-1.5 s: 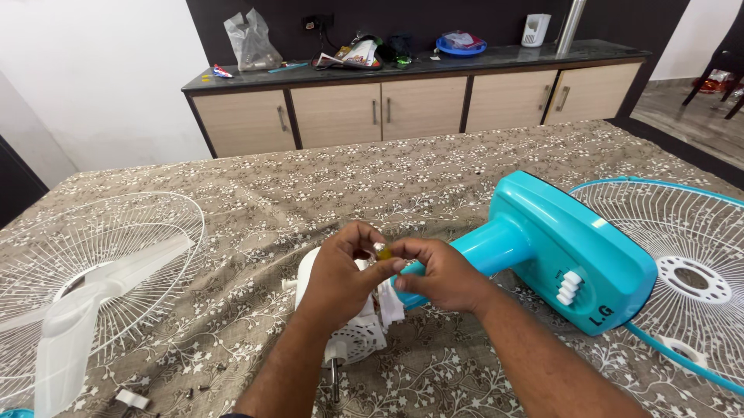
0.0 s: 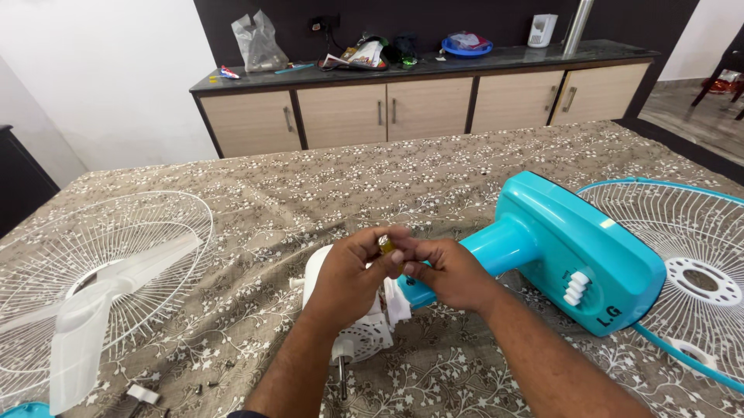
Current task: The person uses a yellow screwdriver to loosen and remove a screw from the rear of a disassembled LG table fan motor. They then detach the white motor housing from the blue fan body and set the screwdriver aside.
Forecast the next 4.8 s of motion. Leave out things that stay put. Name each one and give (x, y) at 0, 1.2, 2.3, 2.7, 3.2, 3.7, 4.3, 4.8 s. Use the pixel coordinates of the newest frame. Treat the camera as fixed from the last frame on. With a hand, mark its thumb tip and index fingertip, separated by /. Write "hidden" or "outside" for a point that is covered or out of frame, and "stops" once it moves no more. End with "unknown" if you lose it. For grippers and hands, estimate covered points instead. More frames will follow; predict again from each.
yellow screwdriver: (387, 246) (273, 349) (256, 341) stops
white vented motor cover: (356, 341) (338, 341) stops
left hand: (401, 254)/(406, 238) (268, 330)/(227, 306) (333, 344)/(297, 294) stops
right hand: (402, 269)/(386, 254) (429, 290)/(411, 297) (416, 306)/(406, 300) (411, 301)/(395, 303) stops

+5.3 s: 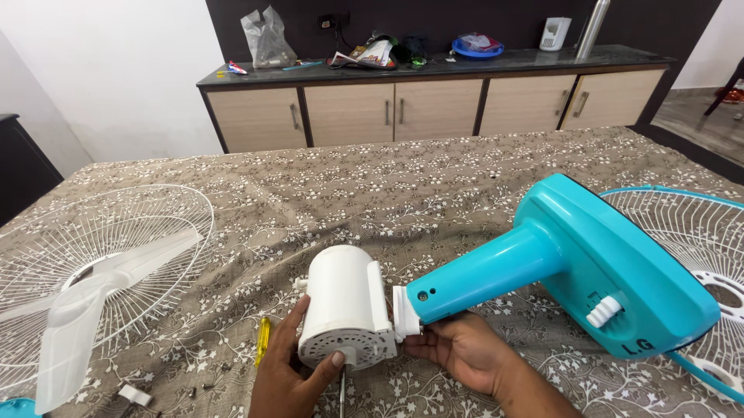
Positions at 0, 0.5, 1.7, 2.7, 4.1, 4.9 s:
yellow screwdriver: (263, 346) (263, 346) (269, 347) (251, 332) (269, 332) hidden
left hand: (343, 346)/(303, 296) (340, 350)/(304, 295) (285, 353)/(255, 339) (256, 342)/(240, 335) (273, 346)/(257, 335) (336, 371)/(308, 305)

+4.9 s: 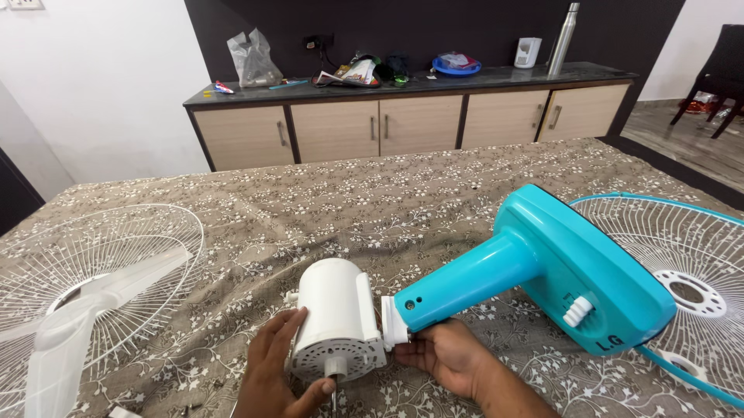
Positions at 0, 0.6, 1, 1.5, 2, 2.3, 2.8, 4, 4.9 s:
white vented motor cover: (336, 359) (343, 358) (343, 360) (358, 351) (316, 365) (320, 364) (336, 363) stops
left hand: (326, 378)/(298, 315) (299, 344)/(287, 328) (309, 356)/(288, 337) (365, 373)/(351, 349) (417, 320)/(408, 309) (417, 306)/(402, 304) (252, 370)/(252, 374) outside outside
right hand: (411, 322)/(398, 324) (439, 346)/(419, 356) (433, 303)/(417, 323) (442, 304)/(426, 335) (444, 304)/(426, 328) (444, 307)/(430, 339) (409, 356)/(406, 361) outside outside

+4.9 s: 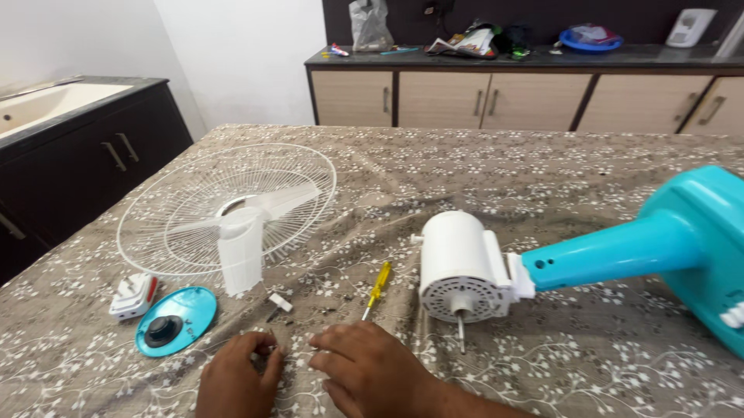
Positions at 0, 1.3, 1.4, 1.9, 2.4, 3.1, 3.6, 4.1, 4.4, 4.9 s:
blue LG fan body with white motor: (616, 250) (620, 247) (623, 249) (630, 252) (643, 256) (629, 247) (634, 247) (629, 248) (627, 244) (626, 242)
white vented motor cover: (463, 300) (466, 291) (464, 290) (468, 296) (473, 304) (473, 296) (473, 298) (472, 299) (469, 297) (476, 286)
left hand: (282, 350)/(269, 347) (455, 283)/(437, 264) (458, 284)/(431, 270) (469, 292)/(441, 281) (471, 302)/(444, 287) (468, 295)/(433, 289) (467, 295)/(433, 297) (466, 297)/(434, 297) (457, 311)/(438, 297) (457, 296)/(440, 291)
right hand: (329, 386)/(316, 362) (498, 295)/(509, 262) (489, 299)/(500, 262) (481, 296)/(498, 273) (491, 302)/(503, 285) (495, 298)/(507, 268) (489, 292)/(525, 282) (497, 300)/(535, 286) (497, 313)/(514, 311) (514, 296)/(509, 292)

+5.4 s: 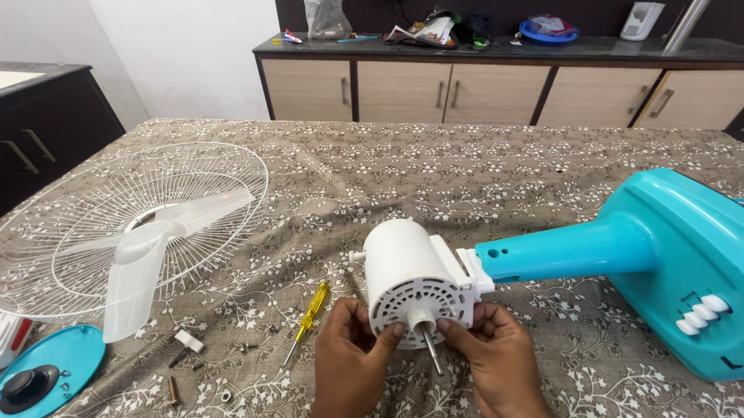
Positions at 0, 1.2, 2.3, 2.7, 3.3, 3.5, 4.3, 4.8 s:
white vented motor cover: (420, 311) (411, 319) (413, 327) (419, 327) (418, 325) (424, 308) (407, 300) (404, 298)
left hand: (398, 322)/(374, 322) (400, 330)/(377, 300) (399, 342)/(374, 328) (407, 343)/(369, 342) (406, 326)/(377, 333) (393, 321)/(372, 310) (408, 323)/(386, 311) (404, 321)/(384, 306)
right hand: (448, 325)/(460, 319) (423, 329)/(441, 287) (419, 350)/(436, 314) (476, 319)/(499, 300) (456, 331)/(462, 315) (467, 326)/(459, 309) (459, 325)/(450, 315) (457, 329)/(446, 312)

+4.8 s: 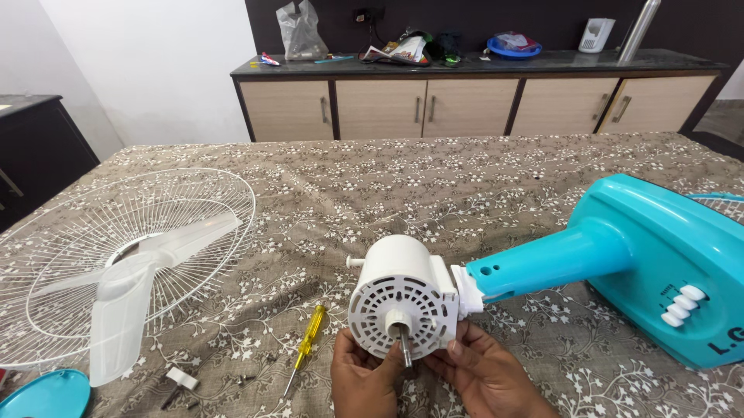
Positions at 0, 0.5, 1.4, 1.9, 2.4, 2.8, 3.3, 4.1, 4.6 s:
blue LG fan body with white motor: (563, 258) (566, 256) (569, 262) (576, 262) (576, 267) (578, 271) (581, 271) stops
white vented motor cover: (399, 317) (421, 334) (425, 347) (425, 347) (413, 355) (411, 357) (414, 362) (412, 363) (411, 373)
left hand: (400, 340)/(379, 327) (418, 350)/(378, 343) (419, 359)/(385, 363) (420, 365)/(391, 351) (403, 366)/(374, 341) (400, 380)/(378, 349) (368, 386)/(370, 373) (354, 326)/(349, 292) (378, 308)/(393, 327)
right hand: (453, 344)/(441, 327) (447, 346)/(456, 327) (440, 359)/(475, 352) (437, 362)/(460, 335) (441, 384)/(442, 368) (444, 365)/(452, 367) (439, 388)/(435, 365) (474, 356)/(491, 351) (421, 381)/(435, 362)

